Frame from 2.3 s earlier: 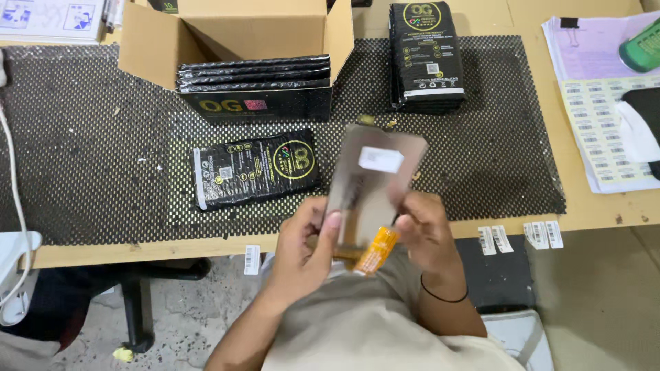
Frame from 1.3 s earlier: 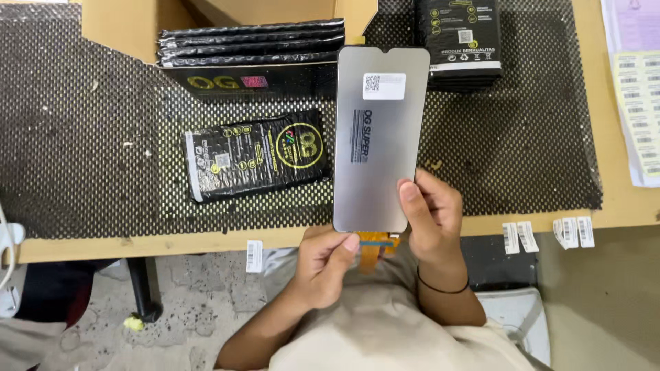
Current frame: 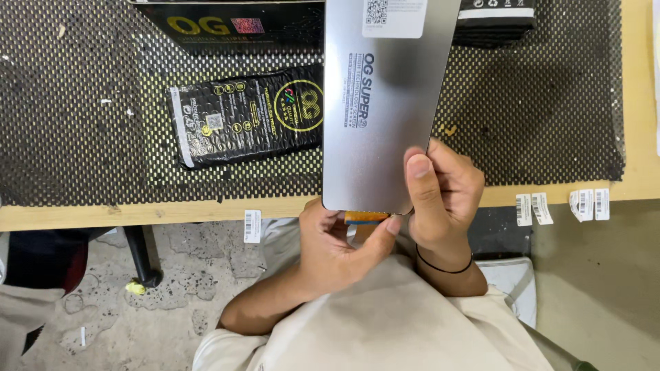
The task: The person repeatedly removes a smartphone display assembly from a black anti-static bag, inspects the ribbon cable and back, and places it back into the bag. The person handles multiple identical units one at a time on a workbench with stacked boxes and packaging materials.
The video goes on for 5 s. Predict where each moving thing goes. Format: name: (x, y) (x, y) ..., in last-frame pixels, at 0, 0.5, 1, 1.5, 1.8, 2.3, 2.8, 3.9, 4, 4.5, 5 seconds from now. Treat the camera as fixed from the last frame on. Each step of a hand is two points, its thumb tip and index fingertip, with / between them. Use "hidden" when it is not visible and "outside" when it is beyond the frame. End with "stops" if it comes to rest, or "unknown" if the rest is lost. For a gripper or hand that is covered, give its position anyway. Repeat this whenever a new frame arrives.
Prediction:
smartphone display with orange ribbon cable: (384, 88) (461, 62) (427, 74) (427, 77) (425, 75) (411, 86) (392, 131) (352, 181) (355, 179) (370, 152) (373, 155)
left hand: (392, 224)/(381, 198) (376, 245)/(377, 213) (404, 343)/(404, 312) (431, 347)/(429, 313) (428, 345)/(426, 307) (371, 336)/(379, 299) (401, 305)/(398, 340) (396, 260)/(396, 233) (396, 255)/(397, 227) (286, 211)/(308, 195) (311, 199)/(306, 181)
right hand: (419, 158)/(413, 193) (484, 113)/(472, 165) (456, 113)/(453, 161) (449, 121)/(445, 170) (447, 121)/(446, 167) (440, 134)/(442, 180) (422, 196)/(422, 228) (393, 193)/(366, 206) (394, 190)/(376, 209) (402, 187)/(400, 149) (470, 130)/(469, 112)

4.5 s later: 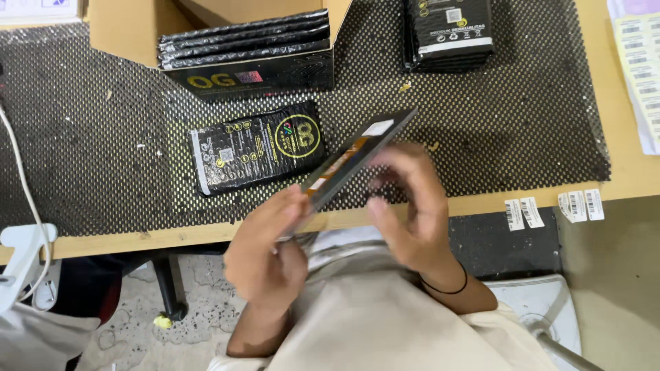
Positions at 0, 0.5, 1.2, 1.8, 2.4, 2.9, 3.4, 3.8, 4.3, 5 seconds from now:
smartphone display with orange ribbon cable: (349, 167) (361, 172) (381, 155) (336, 147) (345, 172) (338, 173) (311, 127) (328, 129) (391, 208) (367, 169)
clear printed protective film: hidden (361, 172) (364, 177) (418, 227) (414, 240) (404, 239) (399, 215) (395, 160) (404, 185) (401, 171)
left hand: (281, 221)/(298, 206) (309, 215)/(306, 200) (371, 223)/(359, 210) (355, 229)/(294, 184) (356, 242)/(312, 204) (352, 242)/(305, 200) (335, 217)/(272, 175) (327, 204)/(300, 144) (342, 211)/(364, 182) (325, 204)/(347, 183)
right hand: (379, 195)/(376, 164) (441, 144)/(439, 129) (371, 208)/(379, 212) (498, 188)/(488, 182) (494, 201)/(488, 192) (473, 188)/(468, 187) (486, 171)/(478, 166) (473, 124)/(470, 132) (472, 132)/(469, 140) (478, 143)/(474, 148)

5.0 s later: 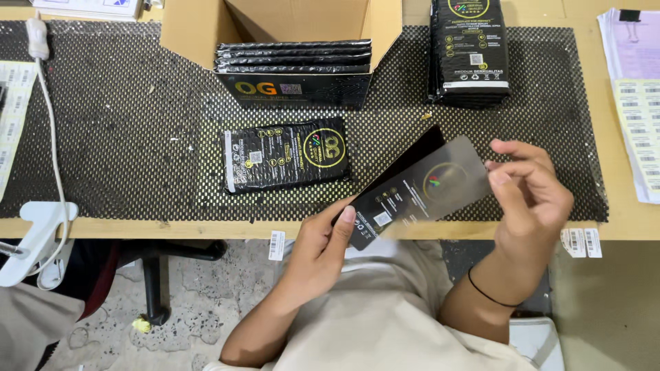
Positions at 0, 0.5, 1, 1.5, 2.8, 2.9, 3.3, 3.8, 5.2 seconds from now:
smartphone display with orange ribbon cable: (392, 185) (387, 167) (396, 186) (384, 210) (237, 230) (265, 221) (353, 216) (366, 220) (474, 161)
black OG anti-static bag: (287, 155) (287, 155) (287, 155) (287, 155) (287, 155) (287, 155) (287, 155) (287, 155) (322, 182)
white barcode sticker: (276, 245) (276, 245) (276, 245) (276, 245) (297, 251) (325, 234) (373, 234) (369, 217) (500, 160)
clear printed protective film: (421, 192) (387, 167) (396, 186) (384, 210) hidden hidden hidden hidden hidden
left hand: (350, 213)/(370, 197) (333, 215)/(350, 179) (340, 235)/(360, 203) (309, 237)/(332, 217) (221, 252)/(210, 213) (251, 245)/(242, 206) (351, 241)/(341, 209) (364, 246)/(352, 220) (365, 213)/(337, 168)
right hand: (495, 173)/(492, 177) (368, 246)/(360, 232) (430, 160)/(422, 158) (451, 204)/(441, 174) (300, 246)/(303, 242) (332, 236)/(330, 231) (370, 233)/(374, 204) (381, 209)/(399, 184) (504, 177)/(555, 165)

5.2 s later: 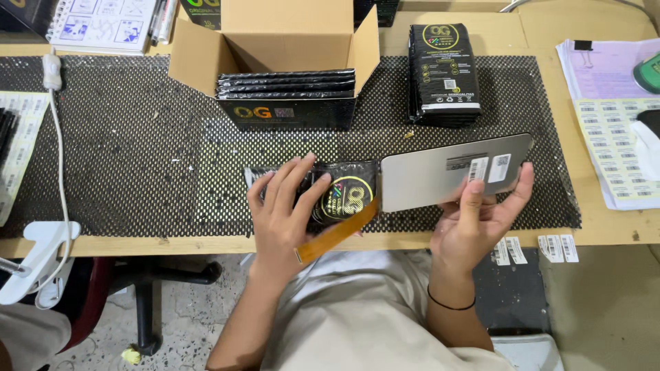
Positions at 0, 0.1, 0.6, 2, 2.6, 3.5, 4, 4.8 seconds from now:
smartphone display with orange ribbon cable: (454, 172) (452, 172) (470, 188) (456, 204) hidden hidden hidden hidden
black OG anti-static bag: (313, 193) (312, 195) (309, 199) (322, 206) (351, 195) hidden hidden hidden
black OG anti-static bag: (444, 68) (444, 68) (444, 68) (444, 68) (444, 68) (444, 68) (424, 98) (347, 198)
white barcode sticker: (476, 171) (475, 171) (487, 192) (454, 207) hidden hidden hidden hidden
left hand: (354, 220)/(327, 179) (348, 212)/(329, 181) (368, 213)/(330, 171) (369, 219)/(354, 187) (350, 206)/(348, 163) (404, 113)/(393, 107) (428, 128)/(435, 116) (380, 234)/(357, 165)
right hand: (481, 186)/(526, 174) (480, 186)/(526, 174) (487, 200)/(557, 199) (448, 223)/(520, 216) (391, 216)/(409, 202) (395, 218)/(392, 199) (457, 212)/(473, 201) (412, 210)/(415, 201)

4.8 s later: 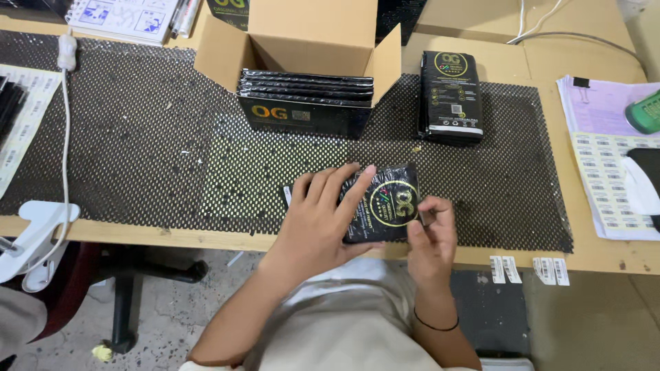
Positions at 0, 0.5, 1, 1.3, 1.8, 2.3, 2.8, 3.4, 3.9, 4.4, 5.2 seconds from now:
black OG anti-static bag: (356, 206) (342, 219) (344, 225) (332, 209) (298, 182) stops
smartphone display with orange ribbon cable: hidden hidden hidden (410, 210) (420, 223) (386, 162) (412, 171) (424, 136) (415, 140) (398, 138) (405, 134)
left hand: (386, 244)/(371, 174) (359, 248)/(365, 193) (336, 236)/(379, 203) (342, 246)/(358, 186) (363, 229)/(375, 202) (356, 199)/(359, 181) (368, 218)/(377, 213) (375, 234)/(380, 209) (366, 228)/(370, 252) (387, 230)/(391, 227) (391, 234)/(388, 227)
right hand: (417, 223)/(420, 215) (416, 226)/(411, 220) (396, 239)/(391, 220) (438, 216)/(442, 221) (451, 210)/(461, 211) (389, 221)/(385, 203) (401, 221)/(401, 215) (417, 210)/(414, 187) (420, 204)/(415, 176) (410, 197)/(401, 173) (412, 195)/(407, 175)

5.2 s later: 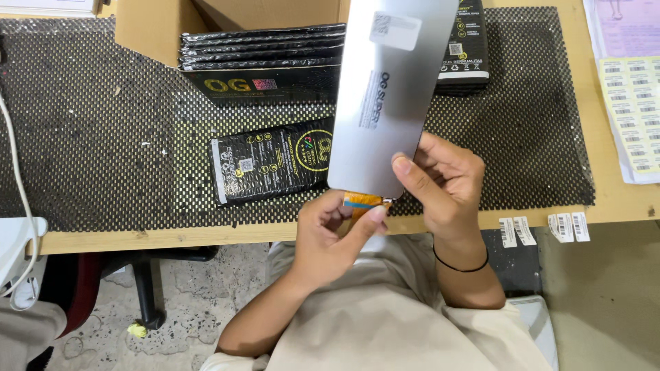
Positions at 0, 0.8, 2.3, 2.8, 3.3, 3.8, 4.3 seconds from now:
smartphone display with orange ribbon cable: (390, 91) (413, 90) (391, 122) (402, 139) (385, 134) (383, 136) (346, 177)
left hand: (383, 212)/(379, 204) (400, 331)/(398, 303) (397, 315)/(398, 293) (391, 249)/(401, 247) (395, 258)/(397, 238) (396, 264)/(393, 232) (373, 260)/(370, 235)
right hand: (405, 164)/(397, 140) (435, 140)/(425, 132) (412, 185)/(408, 201) (416, 220)/(411, 234) (408, 212)/(396, 221) (405, 209)/(388, 208) (378, 210)/(351, 190)

